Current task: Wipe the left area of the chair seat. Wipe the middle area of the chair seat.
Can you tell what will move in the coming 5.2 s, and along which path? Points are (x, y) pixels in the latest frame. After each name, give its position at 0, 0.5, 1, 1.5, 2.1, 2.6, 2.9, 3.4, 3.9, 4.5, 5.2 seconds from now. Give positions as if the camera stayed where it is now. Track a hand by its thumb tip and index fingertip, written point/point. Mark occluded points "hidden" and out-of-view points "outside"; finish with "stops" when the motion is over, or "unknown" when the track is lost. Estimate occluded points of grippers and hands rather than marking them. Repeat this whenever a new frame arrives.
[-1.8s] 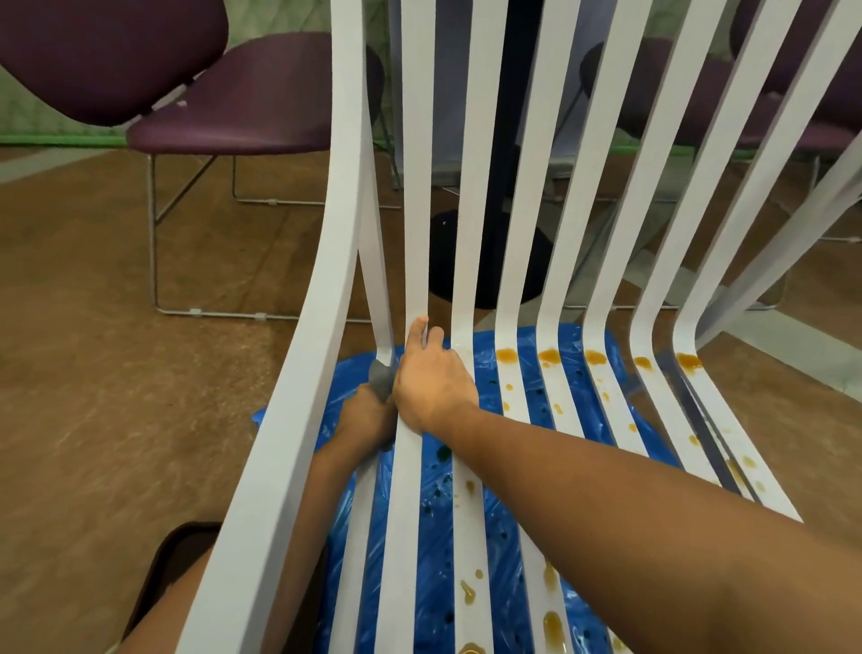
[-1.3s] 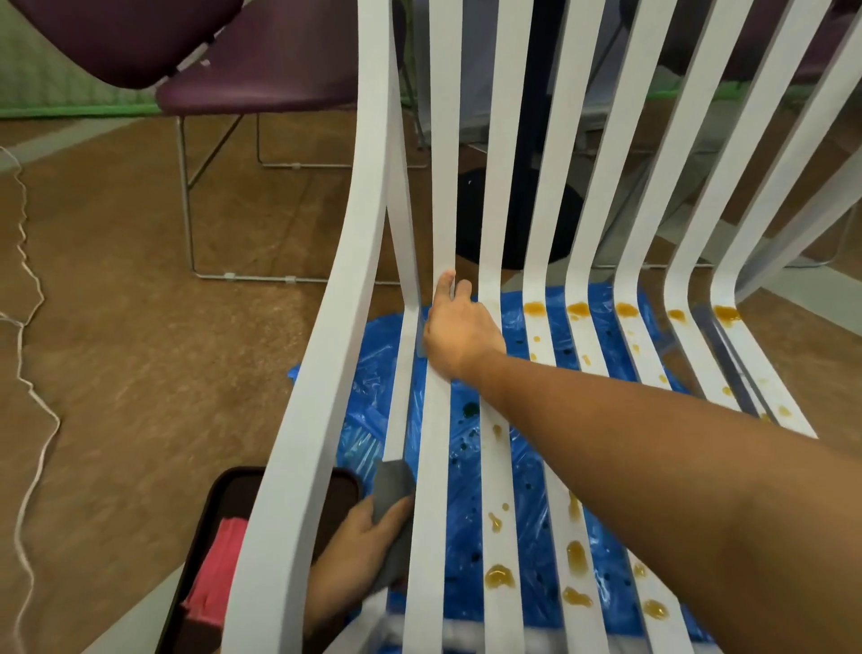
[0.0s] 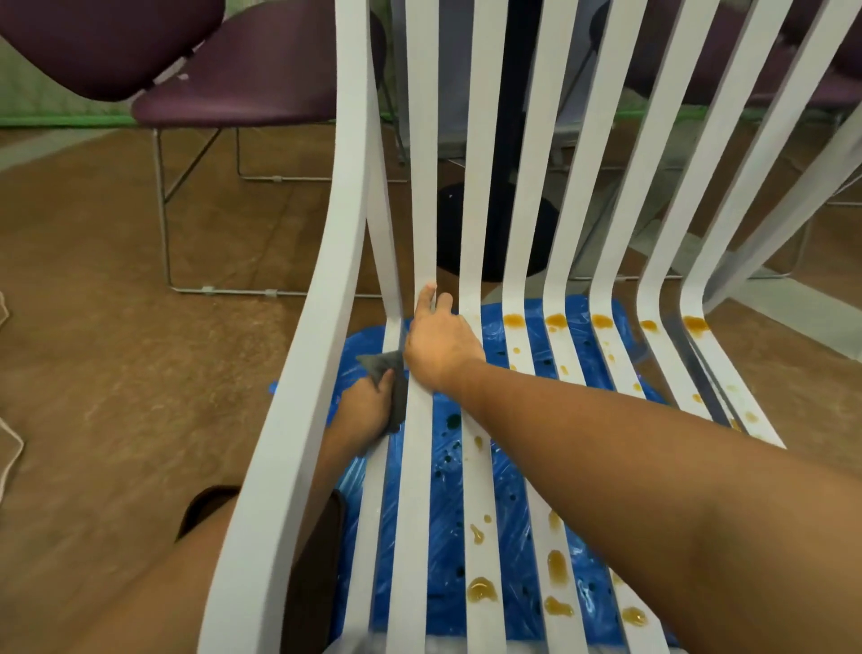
gray cleaning cloth: (387, 376) (233, 480) (553, 567) (550, 547) (512, 443) (549, 494) (516, 367) (450, 297) (434, 342) (466, 363) (477, 383)
left hand: (391, 372)/(392, 397) (213, 404)/(240, 436) (514, 464)/(507, 415) (537, 517)/(504, 484) (526, 462)/(534, 462) (517, 476)/(578, 447) (361, 296)/(365, 267) (339, 293)/(315, 299) (336, 295)/(315, 301) (338, 296)/(310, 299) (340, 299)/(308, 306)
right hand: (418, 335)/(433, 279) (396, 370)/(391, 325) (624, 415)/(451, 443) (606, 483)/(572, 442) (570, 443)/(496, 482) (515, 426)/(477, 424) (526, 347)/(516, 346) (473, 319)/(452, 284) (439, 358)/(437, 342) (421, 389)/(438, 416) (407, 422)/(436, 416)

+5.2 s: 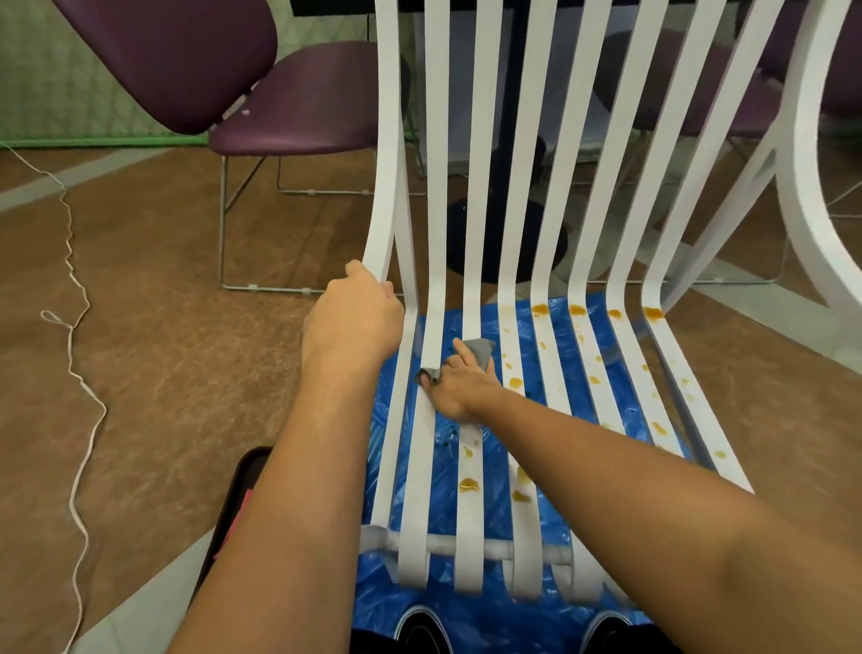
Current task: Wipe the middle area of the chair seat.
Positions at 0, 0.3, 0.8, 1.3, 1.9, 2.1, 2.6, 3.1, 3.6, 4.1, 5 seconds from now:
gray cleaning cloth: (477, 352) (474, 427) (475, 431) (473, 523) (447, 493) (431, 495) (443, 552) (458, 584) (445, 516) (451, 365) (461, 442)
left hand: (382, 277)/(360, 283) (381, 278)/(360, 282) (379, 303)/(355, 286) (373, 370)/(337, 318) (377, 369)/(338, 347) (380, 368)/(335, 348) (382, 370)/(338, 352) (384, 372)/(339, 347) (386, 374)/(334, 338) (360, 354)/(338, 351) (372, 322)/(344, 332)
right hand: (423, 377)/(445, 379) (418, 461)/(442, 456) (416, 466)/(433, 455) (413, 563)/(417, 521) (413, 491)/(443, 480) (449, 452)/(472, 441) (463, 555)/(457, 554) (471, 607)/(463, 568) (480, 502)/(463, 534) (464, 382)/(463, 383) (455, 496)/(495, 437)

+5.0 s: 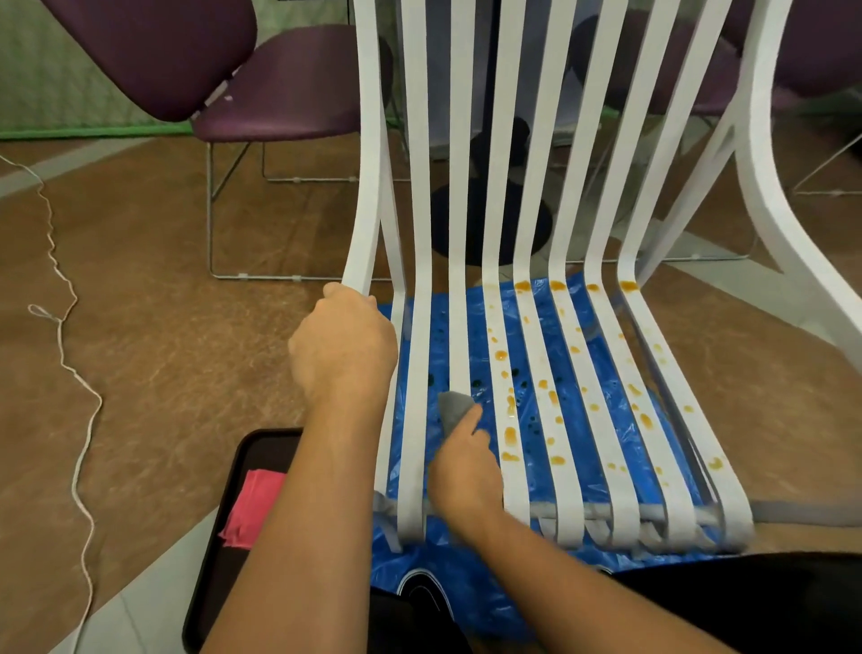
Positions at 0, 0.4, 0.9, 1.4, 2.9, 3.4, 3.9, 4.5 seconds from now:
gray cleaning cloth: (453, 409) (452, 456) (451, 321) (450, 278) (444, 525) (449, 432) (453, 303) (449, 302)
right hand: (449, 457)/(485, 402) (454, 499)/(490, 437) (447, 367)/(469, 316) (439, 315)/(470, 272) (432, 539)/(449, 491) (454, 448)/(453, 446) (452, 326)/(470, 302) (455, 323)/(472, 289)

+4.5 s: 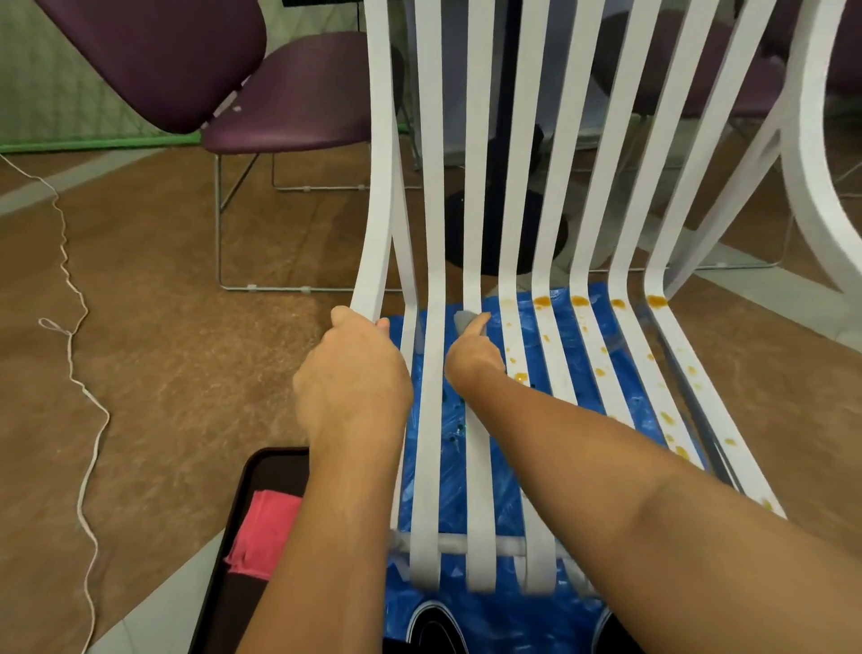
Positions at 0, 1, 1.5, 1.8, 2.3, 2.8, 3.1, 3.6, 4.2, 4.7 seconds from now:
gray cleaning cloth: (465, 321) (460, 568) (476, 578) (562, 467) (578, 436) (532, 426) (539, 433) (547, 426) (521, 267) (498, 295)
left hand: (375, 315)/(356, 334) (376, 317)/(349, 333) (395, 334)/(374, 313) (505, 376)/(501, 377) (537, 394)/(559, 400) (484, 380)/(495, 375) (496, 369)/(519, 392) (534, 380)/(531, 371) (500, 407)/(482, 381) (486, 403)/(475, 371)
right hand: (471, 343)/(489, 307) (461, 594)/(473, 526) (500, 598)/(466, 578) (569, 448)/(548, 428) (548, 393)/(536, 391) (576, 401)/(551, 382) (553, 398)/(533, 393) (542, 411)/(509, 392) (525, 265)/(514, 267) (495, 324)/(482, 286)

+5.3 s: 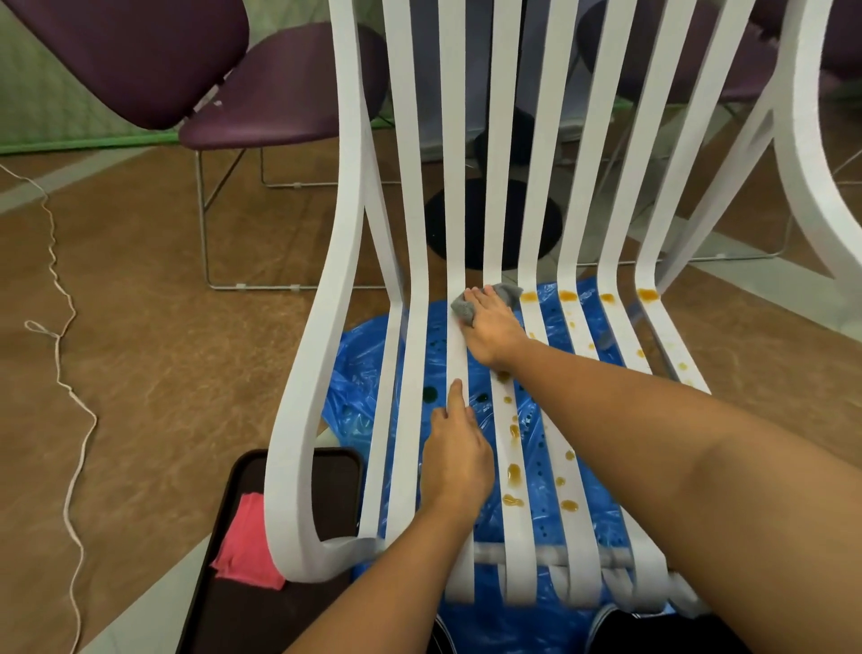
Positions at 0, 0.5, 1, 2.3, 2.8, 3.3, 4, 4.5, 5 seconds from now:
gray cleaning cloth: (480, 299) (482, 292) (483, 298) (489, 300) (497, 350) (481, 300) (485, 306) (486, 282) (489, 333)
right hand: (463, 317)/(472, 288) (449, 301)/(473, 283) (454, 309)/(474, 307) (476, 322)/(473, 314) (483, 381)/(482, 365) (475, 324)/(474, 324) (474, 297)/(498, 295) (479, 299)/(496, 286) (489, 335)/(504, 350)

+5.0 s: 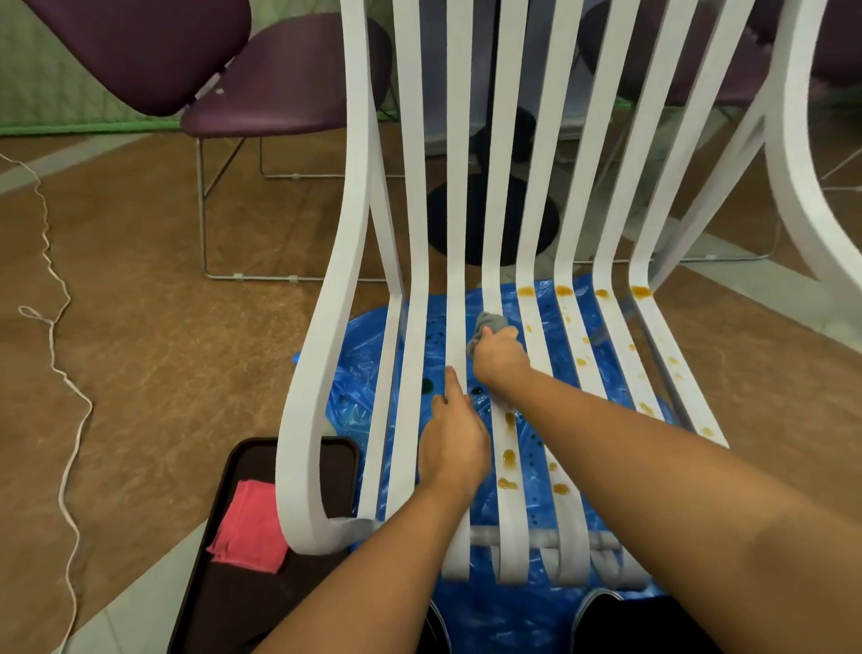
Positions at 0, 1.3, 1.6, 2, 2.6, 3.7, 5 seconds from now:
gray cleaning cloth: (489, 325) (490, 307) (492, 328) (491, 329) (492, 346) (496, 355) (495, 358)
left hand: (463, 397)/(443, 360) (465, 393)/(443, 358) (465, 395)/(444, 359) (465, 396)/(442, 358) (466, 414)/(442, 360) (468, 404)/(445, 356) (466, 398)/(447, 356)
right hand: (489, 327)/(503, 341) (480, 321)/(494, 320) (479, 350)/(507, 340) (477, 349)/(503, 341) (482, 362)/(503, 361) (487, 375)/(502, 367) (476, 387)/(479, 376)

